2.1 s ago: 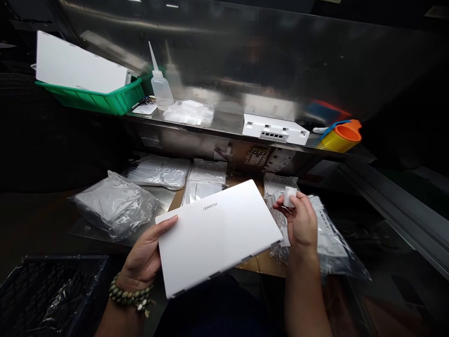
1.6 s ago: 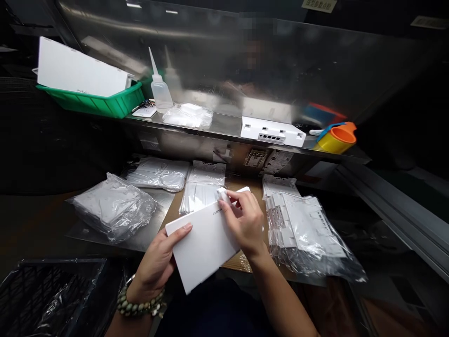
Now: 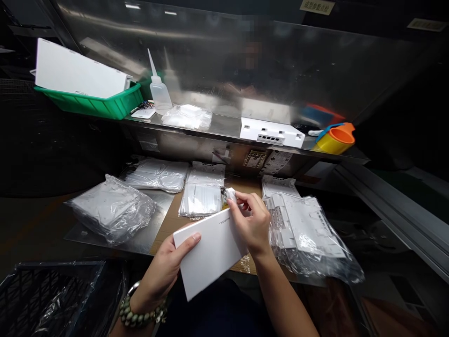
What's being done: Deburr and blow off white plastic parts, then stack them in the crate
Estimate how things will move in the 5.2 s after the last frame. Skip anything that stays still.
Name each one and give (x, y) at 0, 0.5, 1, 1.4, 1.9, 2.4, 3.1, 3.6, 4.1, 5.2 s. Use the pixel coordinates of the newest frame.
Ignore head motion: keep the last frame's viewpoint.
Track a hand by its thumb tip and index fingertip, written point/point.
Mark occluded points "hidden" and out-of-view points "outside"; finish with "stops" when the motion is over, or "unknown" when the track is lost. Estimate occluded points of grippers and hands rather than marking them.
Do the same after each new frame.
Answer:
white plastic housing cover: (210, 251) (217, 244) (213, 222) (222, 217) (202, 198) (203, 202) (200, 203) (189, 208) (180, 214) (192, 241)
small white deburring pad: (231, 196) (290, 194) (268, 196) (279, 204) (206, 237) (200, 246) (204, 241) (257, 211) (247, 210) (192, 208)
left hand: (204, 231)/(202, 222) (187, 226)/(187, 222) (205, 232)/(201, 229) (176, 195)/(200, 196) (179, 188)/(198, 181) (179, 190)/(198, 183) (174, 194)/(194, 187) (152, 201)/(172, 186) (139, 208)/(160, 194) (196, 220)/(188, 201)
right hand: (233, 202)/(233, 196) (291, 193)/(286, 191) (273, 194)/(263, 204) (285, 203)/(276, 199) (201, 244)/(201, 233) (197, 245)/(193, 241) (202, 242)/(198, 237) (251, 210)/(250, 207) (247, 209)/(244, 206) (200, 209)/(195, 203)

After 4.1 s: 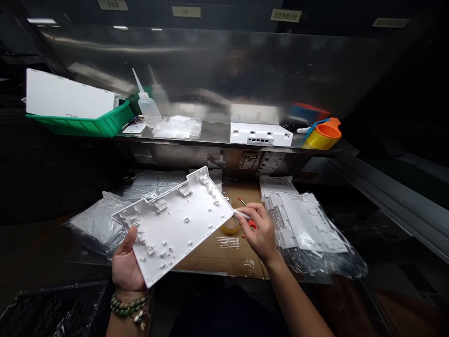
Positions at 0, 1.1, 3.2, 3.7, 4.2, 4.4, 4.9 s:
white plastic housing cover: (175, 226) (189, 252) (147, 322) outside outside outside (126, 294)
small white deburring pad: (242, 214) (185, 219) (228, 223) stops
red air blow gun: (251, 223) (251, 223) (208, 290) (211, 294) (208, 301) (209, 295) (253, 220)
left hand: (133, 224)/(152, 208) (192, 230)/(184, 211) (142, 322)/(148, 319) unknown
right hand: (242, 214)/(239, 211) (193, 219)/(188, 213) (200, 312)/(214, 301) (204, 316)/(218, 307) (200, 322)/(211, 312) (199, 318)/(210, 315) (247, 216)/(249, 220)

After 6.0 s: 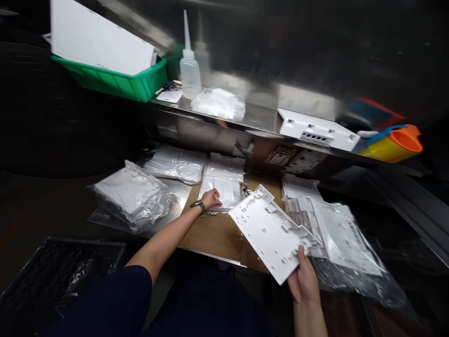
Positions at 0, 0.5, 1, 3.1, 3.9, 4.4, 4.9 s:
white plastic housing cover: (272, 232) (239, 239) (251, 219) (352, 233) (306, 217) (335, 317) outside
stack of bagged white covers: (337, 241) (337, 241) (337, 241) (337, 241) (302, 230) (321, 333) outside
right hand: (299, 245)/(292, 237) (262, 223)/(252, 220) (277, 221)/(271, 216) (346, 272)/(347, 242) unknown

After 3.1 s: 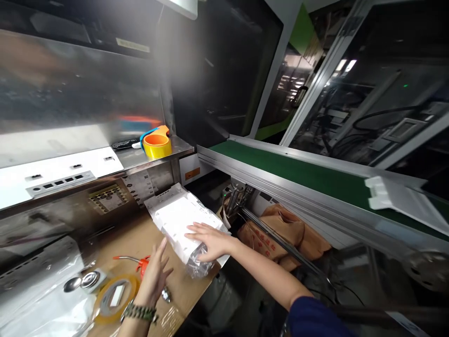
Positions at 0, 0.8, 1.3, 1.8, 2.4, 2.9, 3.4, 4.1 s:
white plastic housing cover: (184, 225) (164, 238) (224, 293) outside hidden hidden hidden hidden
stack of bagged white covers: (195, 239) (175, 248) (229, 312) outside outside outside outside outside

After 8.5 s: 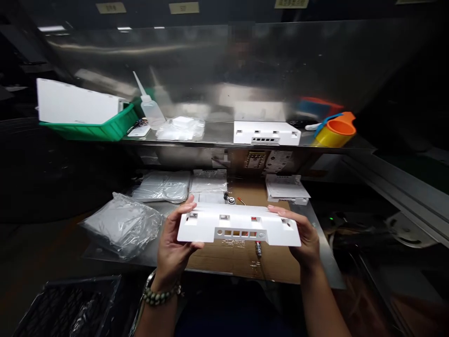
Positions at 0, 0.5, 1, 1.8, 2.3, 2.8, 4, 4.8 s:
white plastic housing cover: (239, 227) (181, 243) (167, 246) (184, 234) (192, 234) (188, 233) (204, 235) (204, 223)
small white deburring pad: hidden (232, 220) (231, 210) (221, 224) (227, 228) (246, 211) (256, 209) (252, 210)
left hand: (205, 244)/(192, 208) (150, 250)/(159, 230) (122, 270)/(134, 234) (151, 255)/(147, 222) (155, 255)/(160, 224) (99, 265)/(148, 232) (183, 251)/(187, 244) (171, 231)/(180, 212)
right hand: (279, 229)/(280, 215) (236, 216)/(232, 216) (231, 213)/(229, 210) (223, 227)/(220, 222) (230, 233)/(228, 228) (244, 210)/(241, 208) (257, 203)/(250, 212) (252, 210)/(251, 207)

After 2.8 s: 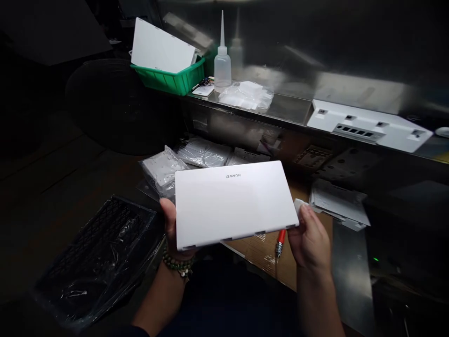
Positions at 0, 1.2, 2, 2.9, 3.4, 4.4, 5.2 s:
white plastic housing cover: (235, 203) (251, 212) (246, 200) (234, 194) (219, 196) (231, 222) (243, 226)
small white deburring pad: (301, 207) (318, 210) (309, 209) (255, 221) (291, 216) (293, 193) (262, 198)
left hand: (161, 196)/(201, 186) (230, 218)/(234, 212) (216, 194)/(224, 180) (202, 181)/(204, 171) (182, 183)/(189, 181) (209, 207)/(205, 185) (238, 213)/(235, 192)
right hand: (301, 205)/(294, 202) (324, 204)/(306, 210) (310, 209)/(307, 205) (255, 225)/(252, 220) (290, 218)/(285, 214) (291, 189)/(288, 188) (268, 202)/(266, 196)

